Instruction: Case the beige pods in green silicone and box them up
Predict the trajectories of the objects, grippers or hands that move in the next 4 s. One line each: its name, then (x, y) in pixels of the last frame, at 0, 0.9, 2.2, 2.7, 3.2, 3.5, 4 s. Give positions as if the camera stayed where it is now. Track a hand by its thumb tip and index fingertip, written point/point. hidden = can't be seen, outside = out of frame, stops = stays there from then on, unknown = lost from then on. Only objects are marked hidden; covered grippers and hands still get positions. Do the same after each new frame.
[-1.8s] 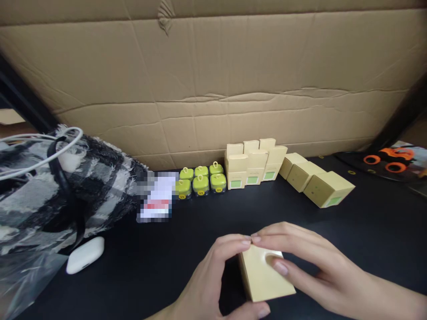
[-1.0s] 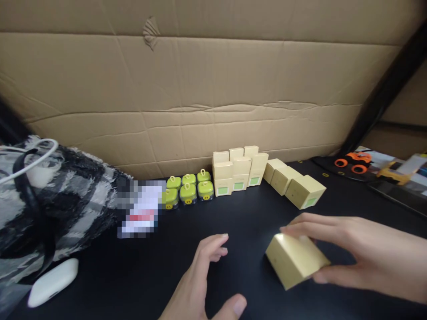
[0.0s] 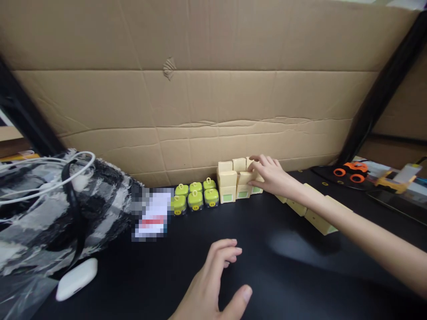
beige cardboard box with green label: (245, 184) (252, 259) (256, 287) (258, 290) (255, 294) (254, 283) (247, 272)
green cased pod with loop: (211, 197) (211, 197) (210, 197) (231, 222) (250, 270) (247, 270) hidden
left hand: (240, 291)/(241, 255) (238, 296)/(233, 265) outside/(235, 286) outside/(237, 287) outside/(232, 259) outside/(231, 251) (239, 300)/(240, 266)
right hand: (249, 180)/(249, 173) (278, 281)/(271, 268) (205, 205)/(202, 195) (233, 237)/(229, 209) (259, 288)/(249, 281) (268, 291)/(256, 254) outside/(247, 281)

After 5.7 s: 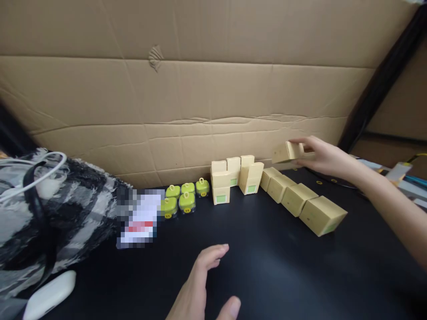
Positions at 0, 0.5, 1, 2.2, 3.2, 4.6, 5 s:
beige cardboard box with green label: (288, 152) (279, 171) stops
beige cardboard box with green label: (251, 179) (251, 179) (254, 202) (238, 292) (236, 317) (240, 289) (241, 291)
green cased pod with loop: (187, 203) (187, 203) (187, 203) (187, 203) (243, 279) hidden hidden
left hand: (218, 264)/(228, 251) (224, 281)/(230, 258) (226, 300)/(231, 264) outside/(222, 266) outside/(224, 266) outside/(225, 275) outside/(228, 285)
right hand: (293, 156)/(288, 143) (274, 165)/(270, 161) (255, 195)/(255, 190) (238, 256)/(243, 255) (255, 303)/(235, 269) (254, 279)/(239, 264) (248, 272)/(234, 266)

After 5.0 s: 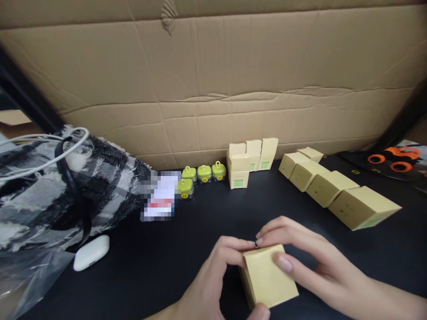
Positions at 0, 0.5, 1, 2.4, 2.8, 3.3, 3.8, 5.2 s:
beige cardboard box with green label: (269, 276) (268, 273) (267, 275) hidden (332, 163) stops
beige cardboard box with green label: (239, 172) (239, 172) (239, 172) (239, 172) (242, 182) (265, 269) (269, 281) (261, 289)
green cased pod with loop: (219, 172) (219, 172) (219, 172) (219, 172) (219, 172) (219, 172) (219, 172) (260, 241)
left hand: (264, 315)/(252, 268) (261, 306)/(257, 251) (260, 305)/(254, 260) (242, 278)/(256, 261) (241, 278)/(249, 250) (258, 300)/(252, 261) outside/(247, 285) (268, 304)/(232, 225)
right hand: (273, 257)/(259, 250) (265, 246)/(256, 250) (266, 281)/(254, 257) (290, 155)/(284, 146) (240, 187)/(237, 170) (279, 311)/(266, 252) outside/(288, 276) (263, 261)/(255, 216)

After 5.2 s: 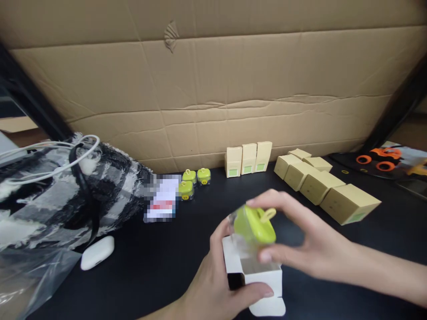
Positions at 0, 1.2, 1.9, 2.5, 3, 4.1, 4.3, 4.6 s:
beige cardboard box with green label: (256, 276) (258, 257) (258, 254) (267, 221) (284, 179) stops
beige cardboard box with green label: (263, 157) (263, 157) (263, 157) (263, 157) (263, 157) (246, 249) (253, 253) (255, 261)
left hand: (263, 290)/(230, 221) (242, 262)/(248, 239) (259, 293)/(243, 235) (240, 259)/(231, 220) (236, 263)/(250, 251) (244, 272)/(240, 237) (220, 257)/(228, 267) (248, 285)/(245, 236)
right hand: (256, 249)/(249, 209) (280, 291)/(257, 246) (257, 241)/(245, 237) (271, 231)/(260, 209) (274, 156)/(270, 146) (281, 276)/(277, 261) (281, 264)/(280, 264) (283, 317)/(265, 245)

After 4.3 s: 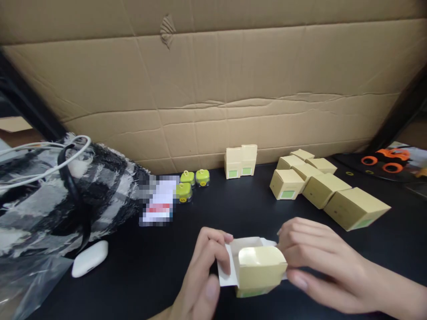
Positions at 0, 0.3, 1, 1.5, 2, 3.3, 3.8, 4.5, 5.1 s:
beige cardboard box with green label: (254, 268) (255, 276) (263, 281) (261, 275) (261, 280) (262, 272) (261, 271) (288, 230) (304, 205)
green cased pod with loop: (202, 177) (202, 177) (202, 177) (257, 212) (257, 259) hidden hidden hidden hidden
left hand: (217, 270)/(227, 279) (247, 301)/(244, 244) outside/(251, 233) outside/(229, 218) (265, 316)/(242, 230) (250, 299)/(247, 243) (257, 303)/(251, 245) (239, 261)/(238, 230) (246, 272)/(249, 250)
right hand: (284, 279)/(283, 279) outside/(266, 256) (195, 179)/(193, 171) (258, 221)/(254, 195) (264, 283)/(252, 269) (271, 261)/(254, 246) (265, 256)/(246, 247) unknown

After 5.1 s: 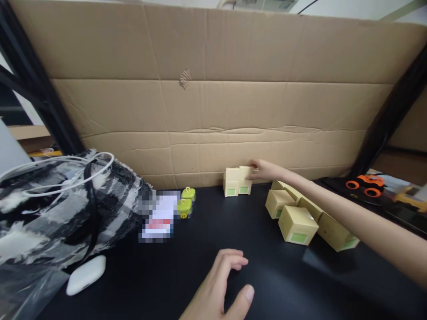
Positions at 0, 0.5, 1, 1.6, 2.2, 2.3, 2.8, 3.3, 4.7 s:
beige cardboard box with green label: (246, 180) (251, 254) (250, 267) (255, 278) (259, 290) (262, 295) (254, 282) (256, 290) (257, 274)
green cased pod with loop: (184, 208) (184, 208) (184, 208) (184, 208) (183, 206) (185, 209) (244, 222) (257, 271) hidden
left hand: (244, 289)/(247, 266) (240, 290)/(229, 247) (230, 271)/(235, 254) outside/(241, 242) outside/(247, 250) outside/(247, 252) outside/(246, 253) outside/(235, 238) (260, 314)/(243, 250)
right hand: (245, 172)/(244, 166) (266, 251)/(263, 242) (275, 266)/(260, 256) (279, 270)/(262, 238) (181, 208)/(180, 198) (182, 210)/(181, 201) (250, 233)/(243, 207) (266, 293)/(249, 269) (270, 272)/(257, 257)

